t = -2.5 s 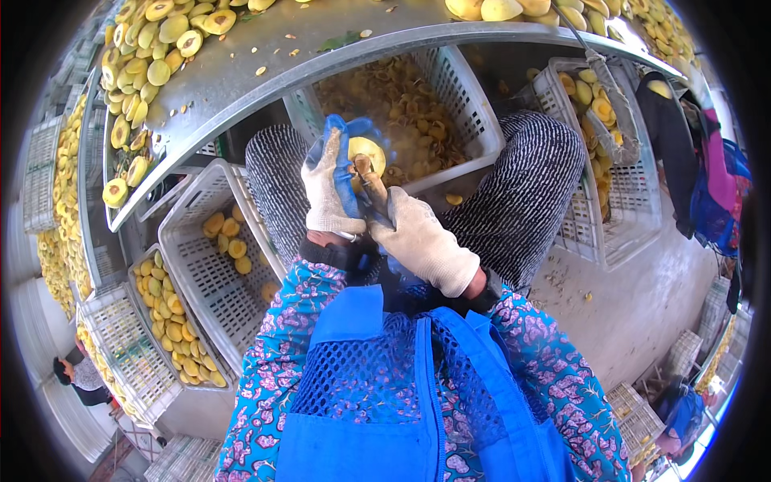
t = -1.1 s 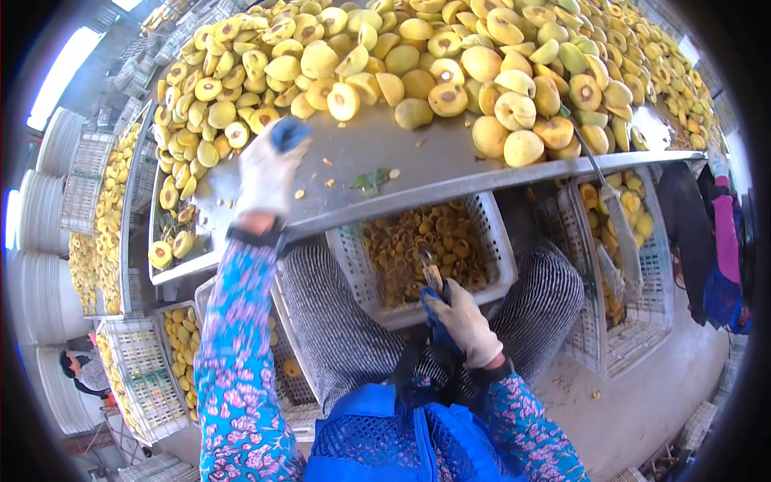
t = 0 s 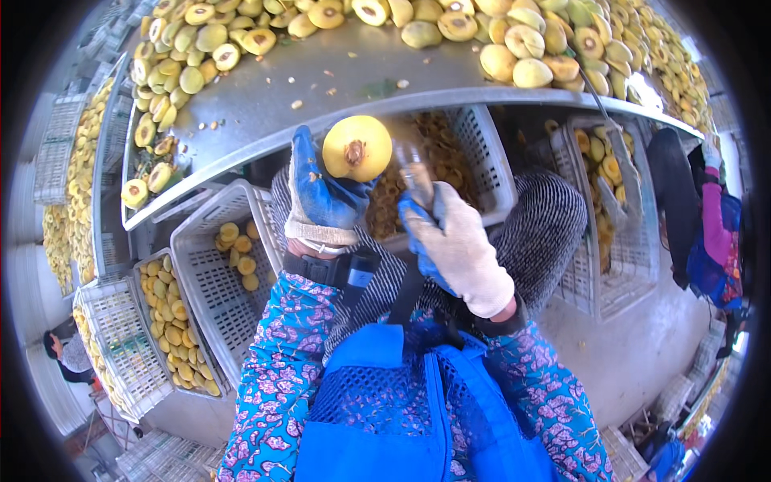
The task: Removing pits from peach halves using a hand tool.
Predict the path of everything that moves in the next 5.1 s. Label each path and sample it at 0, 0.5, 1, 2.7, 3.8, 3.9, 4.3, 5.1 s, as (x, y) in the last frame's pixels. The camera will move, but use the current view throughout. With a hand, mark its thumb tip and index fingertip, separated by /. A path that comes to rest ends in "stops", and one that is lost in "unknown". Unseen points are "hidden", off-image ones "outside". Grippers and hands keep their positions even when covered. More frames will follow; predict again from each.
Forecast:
wooden-handled pitting tool: (416, 176) (390, 203) (398, 226) (406, 160) (378, 222) (383, 226) (376, 219) (426, 202)
yellow peach half: (357, 148) (381, 179) (402, 198) hidden hidden hidden hidden hidden
yellow peach half: hidden hidden hidden (315, 115) (372, 192) (378, 199) (384, 189) hidden
left hand: (303, 126)/(348, 119) (346, 142)/(378, 136) (390, 146)/(403, 163) (272, 86)/(315, 74) (360, 157)/(373, 155) (370, 163)/(379, 160) (367, 144)/(391, 151) (325, 51)/(307, 38)
right hand: (408, 209)/(424, 208) (389, 232)/(407, 221) (408, 239)/(391, 262) (398, 186)/(412, 186) (372, 239)/(378, 241) (376, 247)/(376, 258) (392, 231)/(373, 256) (422, 220)/(435, 220)

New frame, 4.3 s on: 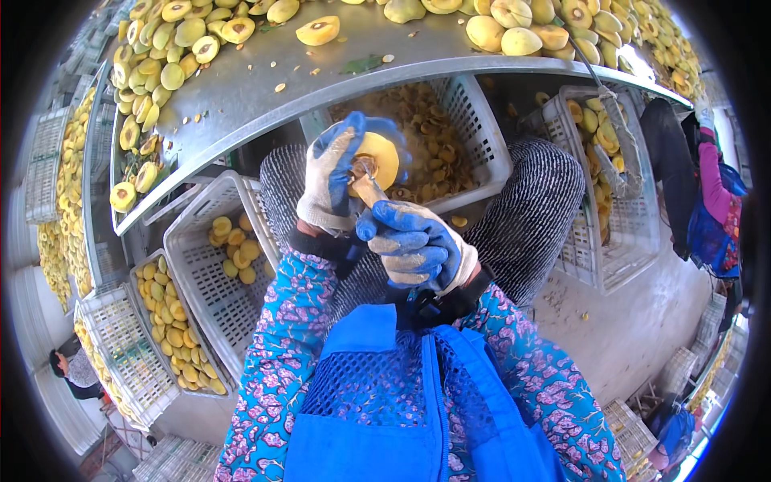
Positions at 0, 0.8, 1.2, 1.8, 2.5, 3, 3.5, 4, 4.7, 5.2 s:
wooden-handled pitting tool: (369, 192) (419, 174) (432, 163) (368, 162) (369, 189) (373, 204) (376, 210) (414, 179) (417, 178) (469, 110)
orange-yellow peach half: (318, 31) (318, 31) (314, 49) (336, 146) (362, 165) (366, 178) (376, 185) (227, 208) hidden hidden
left hand: (354, 116)/(379, 122) (305, 30)/(285, 20) (322, 44)/(312, 34) (287, 118)/(334, 105) (338, 125)/(355, 129) (367, 134)/(373, 145) (377, 142)/(381, 153) (212, 174)/(213, 162) outside (366, 96)/(385, 57)
right hand: (386, 203)/(368, 230) (416, 193)/(429, 193) (428, 181)/(438, 179) (369, 193)/(392, 180) (367, 213)/(383, 205) (374, 221)/(371, 236) (390, 223)/(375, 249) (414, 196)/(408, 205) (418, 194)/(428, 187) (463, 124)/(438, 134)

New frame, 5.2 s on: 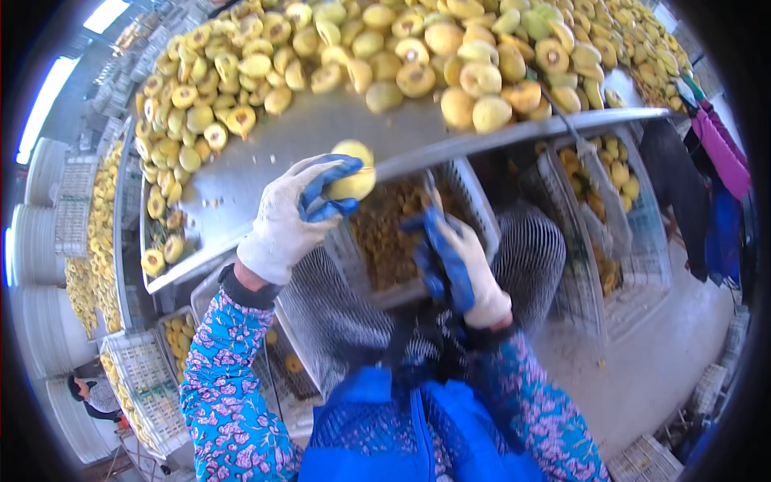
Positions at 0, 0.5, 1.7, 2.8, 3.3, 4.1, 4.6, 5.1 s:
wooden-handled pitting tool: (434, 200) (379, 239) (370, 284) (397, 250) (400, 245) (378, 286) (374, 288) (373, 306)
yellow peach half: (347, 183) (346, 263) (357, 261) (371, 270) (365, 259) (366, 269) (367, 270) (377, 283)
left hand: (338, 202)/(349, 163) (304, 234)/(351, 220) (324, 235)/(352, 230) (356, 251)/(376, 239) (331, 239)/(359, 228) (337, 245)/(361, 236) (343, 242)/(359, 241) (376, 252)/(381, 259)
right hand: (427, 216)/(408, 226) (365, 265)/(370, 254) (374, 309)/(386, 298) (388, 272)/(402, 261) (391, 270)/(405, 261) (380, 313)/(394, 302) (381, 317)/(391, 304) (378, 318)/(372, 327)

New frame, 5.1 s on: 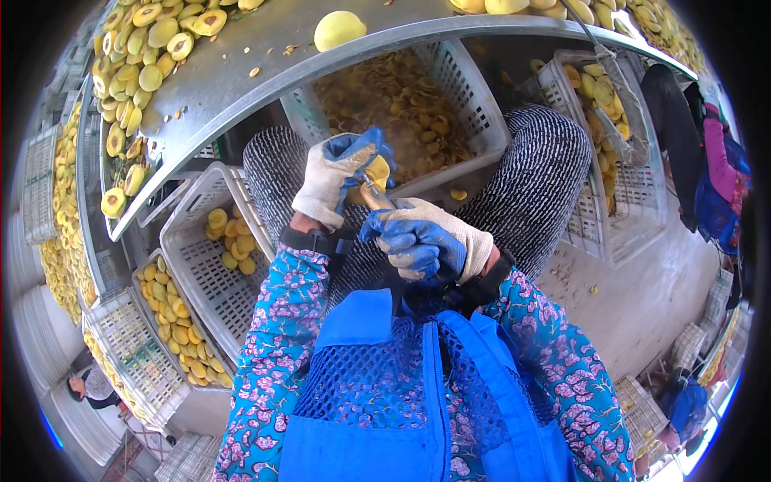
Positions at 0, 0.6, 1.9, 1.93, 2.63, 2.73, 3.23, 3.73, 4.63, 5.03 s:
wooden-handled pitting tool: (373, 196) (393, 155) (382, 123) (385, 122) (376, 174) (375, 173) (372, 195) (364, 197) (356, 187) (361, 153)
yellow peach half: (373, 174) (252, 178) hidden hidden hidden hidden hidden hidden hidden hidden
pale yellow peach half: (340, 30) (340, 30) (316, 127) (321, 132) (348, 153) (353, 154) (367, 166) (366, 168) (359, 148) (220, 189)
left hand: (373, 135)/(377, 146) (214, 157)/(232, 141) (259, 104)/(317, 76) (262, 107)/(319, 78) (298, 131)/(346, 115) (304, 129)/(351, 115) (340, 129)/(353, 135) (347, 131)/(353, 137) (338, 108)/(345, 114) (181, 177)/(201, 158)
right hand: (380, 211)/(372, 223) (394, 173)/(385, 185) (366, 160)/(377, 160) (363, 160)/(374, 161) (382, 204)/(401, 186) (381, 208)/(398, 184) (379, 222)/(391, 212) (364, 219)/(369, 213) (365, 203)/(352, 224) (359, 172)/(379, 158)

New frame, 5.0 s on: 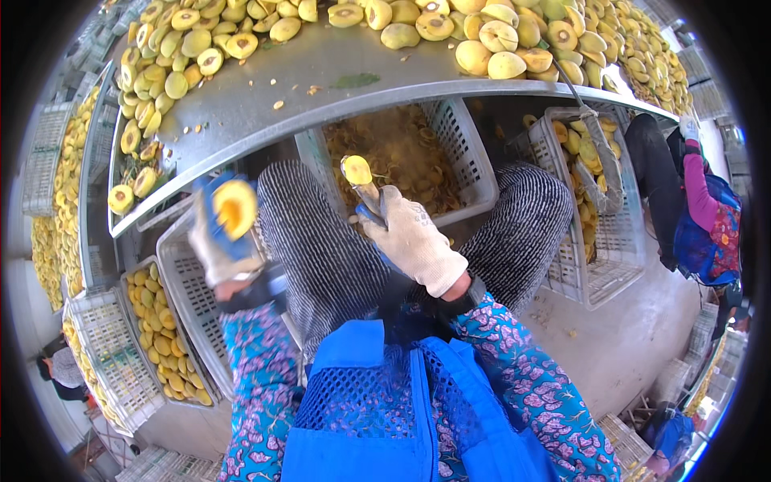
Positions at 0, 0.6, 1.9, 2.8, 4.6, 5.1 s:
wooden-handled pitting tool: (367, 195) (400, 175) (357, 183) (369, 210) (402, 192) (426, 159)
yellow peach half: hidden hidden (342, 160) (366, 182) hidden hidden
yellow peach half: hidden hidden hidden hidden (309, 67) (285, 114)
left hand: (197, 189)/(218, 175) (332, 54)/(324, 41) (294, 115)/(344, 116) (346, 136)/(364, 146) (326, 72)/(323, 48) (243, 90)/(291, 80)
right hand: (364, 212)/(382, 202) (405, 189)/(410, 187) (360, 215)/(380, 203) (366, 233)/(380, 228) (400, 205)/(403, 216) (409, 183)/(417, 189)

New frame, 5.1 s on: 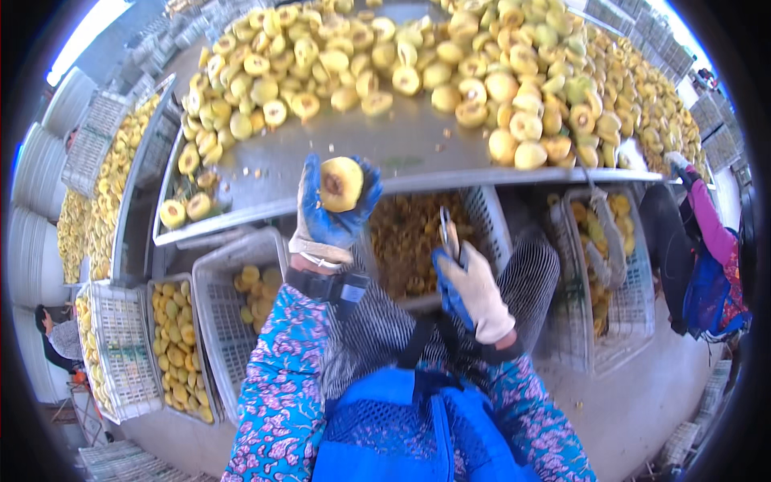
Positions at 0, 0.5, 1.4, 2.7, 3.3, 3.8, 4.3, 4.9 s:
wooden-handled pitting tool: (451, 235) (407, 254) (403, 283) (428, 261) (426, 266) (409, 249) (390, 267) (394, 270)
yellow peach half: (340, 183) (389, 235) (396, 259) hidden hidden hidden hidden hidden
pale yellow peach half: (376, 104) (376, 104) (376, 104) (376, 104) (376, 142) (360, 226) (380, 247) (384, 250)
left hand: (307, 155)/(348, 154) (349, 203)/(390, 198) (386, 226)/(395, 226) (371, 100)/(361, 85) (381, 135)/(366, 126) (319, 194)/(359, 189) (355, 214)/(374, 211) (363, 221)/(379, 220)
right hand: (435, 255)/(441, 261) (405, 280)/(421, 266) (396, 300)/(399, 306) (426, 276)/(433, 282) (421, 283)/(427, 286) (403, 273)/(418, 271) (386, 294)/(403, 289) (390, 297)/(403, 290)

